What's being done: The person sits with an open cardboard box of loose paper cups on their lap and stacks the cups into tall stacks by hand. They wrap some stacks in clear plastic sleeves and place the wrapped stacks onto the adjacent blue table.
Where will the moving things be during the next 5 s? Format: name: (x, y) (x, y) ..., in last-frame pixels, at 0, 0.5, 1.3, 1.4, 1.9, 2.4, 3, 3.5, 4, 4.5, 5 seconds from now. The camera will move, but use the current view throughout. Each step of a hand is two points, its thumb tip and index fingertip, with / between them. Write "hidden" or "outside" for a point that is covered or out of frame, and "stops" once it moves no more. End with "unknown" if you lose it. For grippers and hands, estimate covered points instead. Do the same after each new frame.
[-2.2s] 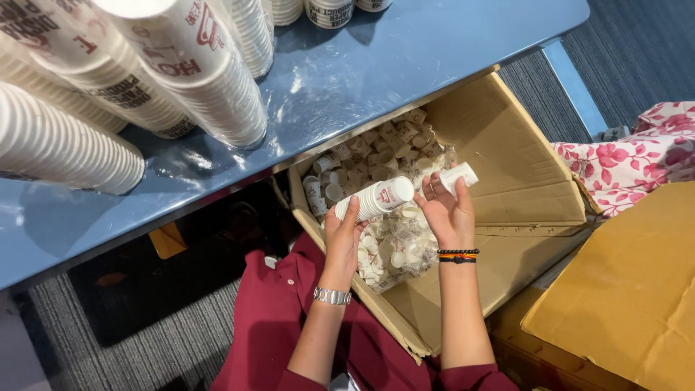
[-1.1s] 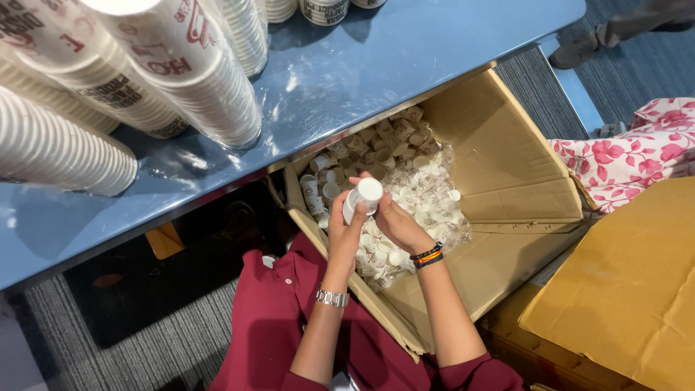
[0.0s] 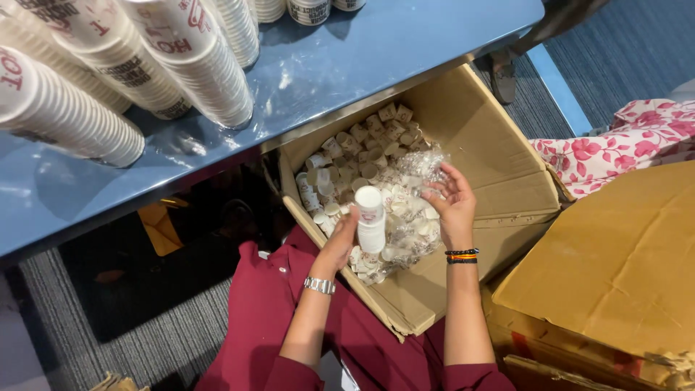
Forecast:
tall stack of white paper cups: (370, 219) (377, 225) (361, 207) (361, 207) (366, 210) (401, 236) (408, 240) (396, 232) (393, 213) (386, 208) (406, 208)
clear plastic sleeve: (426, 168) (414, 177) (376, 192) (374, 188) (379, 189) (408, 163) (406, 166) (402, 171) (400, 166) (387, 157) (419, 170)
left hand: (354, 208)/(367, 208) (361, 214)/(383, 218) (326, 197)/(360, 190) (326, 198)/(360, 191) (332, 202)/(370, 196) (386, 217)/(412, 221) (405, 217)/(416, 238) (389, 209)/(395, 226) (393, 217)/(377, 211) (386, 212)/(375, 191) (402, 222)/(374, 194)
right hand: (424, 194)/(441, 165) (418, 194)/(428, 167) (392, 220)/(388, 206) (396, 211)/(395, 203) (412, 204)/(411, 196) (415, 176)/(424, 183) (415, 182)/(423, 183) (405, 203)/(413, 202) (401, 212)/(407, 212) (402, 229)/(410, 223) (412, 185)/(405, 177)

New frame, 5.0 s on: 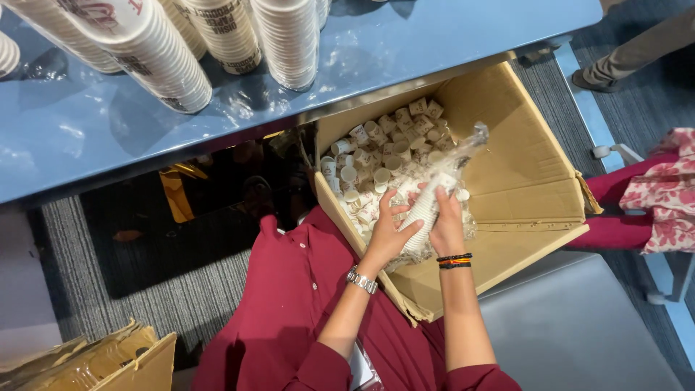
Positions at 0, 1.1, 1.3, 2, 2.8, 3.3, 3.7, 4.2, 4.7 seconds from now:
tall stack of white paper cups: (427, 210) (433, 209) (427, 227) (429, 199) (385, 200) (382, 186) (402, 188) (398, 196) (402, 199)
clear plastic sleeve: (447, 174) (439, 197) (428, 221) (429, 194) (382, 196) (380, 183) (402, 188) (398, 196) (402, 199)
left hand: (421, 223)/(395, 191) (435, 238)/(424, 197) (436, 243)/(428, 206) (436, 239)/(423, 208) (400, 199)/(405, 195) (414, 210)/(404, 194) (397, 198)/(399, 189) (389, 197)/(384, 185) (416, 208)/(382, 190)
right hand: (438, 188)/(430, 179) (445, 205)/(422, 205) (434, 223)/(411, 219) (440, 223)/(444, 199) (406, 219)/(410, 209) (406, 209)/(412, 205) (424, 209)/(427, 205) (423, 223)/(426, 215) (424, 218)/(429, 219)

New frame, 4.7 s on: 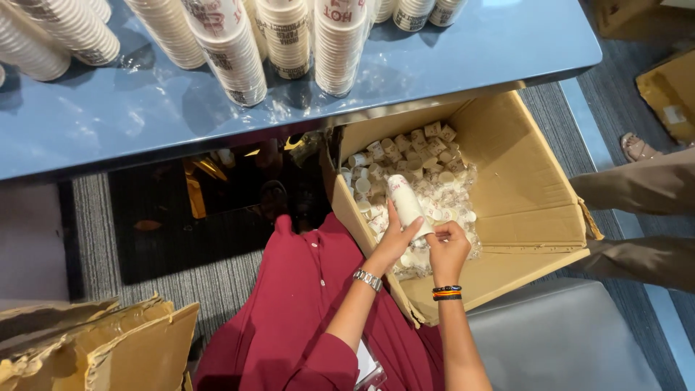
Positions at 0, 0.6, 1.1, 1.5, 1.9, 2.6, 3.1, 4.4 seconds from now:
tall stack of white paper cups: (408, 209) (385, 215) (284, 254) outside outside outside outside outside
clear plastic sleeve: (408, 209) (385, 215) (284, 254) outside outside outside outside outside
left hand: (421, 219)/(390, 199) (404, 243)/(390, 213) (323, 321)/(296, 288) outside outside outside outside outside
right hand: (428, 229)/(434, 231) (408, 237)/(413, 229) (349, 259)/(348, 259) outside outside outside outside outside

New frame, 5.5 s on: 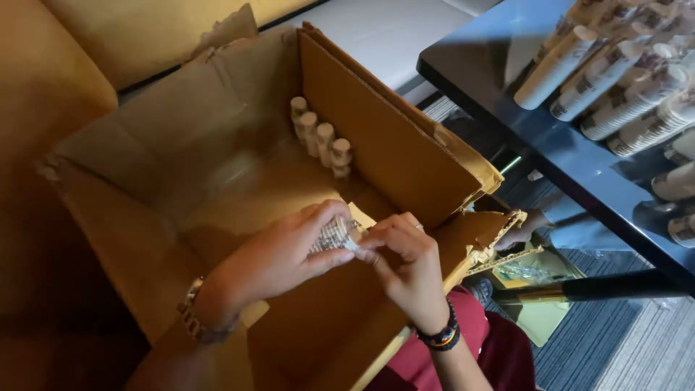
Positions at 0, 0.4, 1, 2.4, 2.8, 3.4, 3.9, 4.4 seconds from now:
tall stack of white paper cups: (329, 239) (329, 268) (321, 276) (324, 294) (298, 338) (298, 339) (305, 339) (309, 325)
clear plastic sleeve: (335, 238) (334, 265) (328, 273) (326, 293) (298, 338) (298, 339) (305, 339) (309, 325)
left hand: (349, 254)/(344, 218) (347, 280)/(326, 242) (339, 292)/(318, 243) (335, 308)/(321, 275) (334, 327)/(329, 283) (335, 325)/(324, 281) (348, 307)/(333, 278) (336, 274)/(320, 255)
right hand: (364, 251)/(368, 245) (356, 261)/(369, 260) (350, 274)/(366, 259) (351, 277)/(337, 246) (355, 277)/(356, 249) (352, 273)/(365, 261) (347, 272)/(364, 265) (337, 295)/(336, 268)

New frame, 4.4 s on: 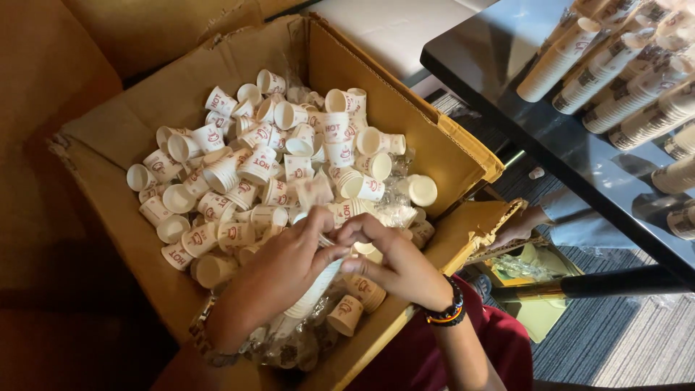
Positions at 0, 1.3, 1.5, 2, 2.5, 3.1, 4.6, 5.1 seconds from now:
tall stack of white paper cups: (313, 288) (365, 310) (346, 243) (622, 160) (636, 151) outside hidden hidden
clear plastic sleeve: (313, 288) (365, 310) (346, 243) (624, 156) (636, 151) outside hidden hidden
small stack of red-printed paper cups: hidden hidden hidden hidden hidden hidden (331, 224) (340, 236)
left hand: (340, 247)/(324, 229) (334, 238)/(343, 249) (299, 191)/(323, 200) (550, 156)/(539, 146) (618, 157)/(599, 157) (494, 150)/(499, 136) (340, 253)/(330, 189) (346, 225)/(340, 217)
right hand: (340, 267)/(339, 242) (358, 236)/(351, 227) (340, 254)/(338, 202) (534, 181)/(572, 165) (596, 175)/(637, 166) (524, 152)/(547, 129) (334, 235)/(336, 245) (387, 227)/(386, 218)

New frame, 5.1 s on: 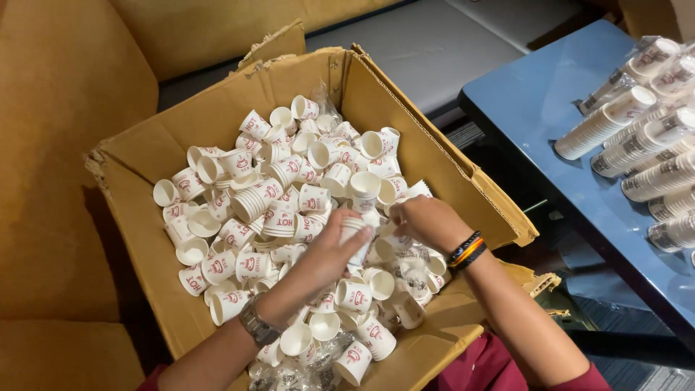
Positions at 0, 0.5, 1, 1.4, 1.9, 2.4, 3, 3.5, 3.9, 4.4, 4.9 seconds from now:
small stack of red-printed paper cups: (354, 237) (367, 248) (362, 241) (362, 244) (363, 243) (355, 231) (358, 227) (347, 217) (368, 227) (378, 246) (357, 218)
few nested red-printed paper cups: hidden (378, 187) (378, 187) (378, 187) (375, 194) (378, 190) (373, 202) hidden hidden hidden hidden
left hand: (362, 227)/(356, 219) (382, 268)/(362, 207) (383, 245)/(360, 205) (378, 245)/(360, 229) (383, 249)/(363, 221) (374, 239)/(337, 189) (369, 243)/(345, 184) (362, 217)/(337, 190) (389, 244)/(370, 195) (379, 272)/(392, 216) (371, 230)/(350, 178)
right hand: (399, 234)/(399, 225) (378, 226)/(375, 228) (378, 224)/(375, 226) (403, 222)/(395, 210) (381, 210)/(375, 201) (404, 202)/(404, 198) (398, 208)/(393, 203) (397, 214)/(387, 200) (400, 212)/(390, 204) (385, 226)/(377, 211) (384, 242)/(378, 218)

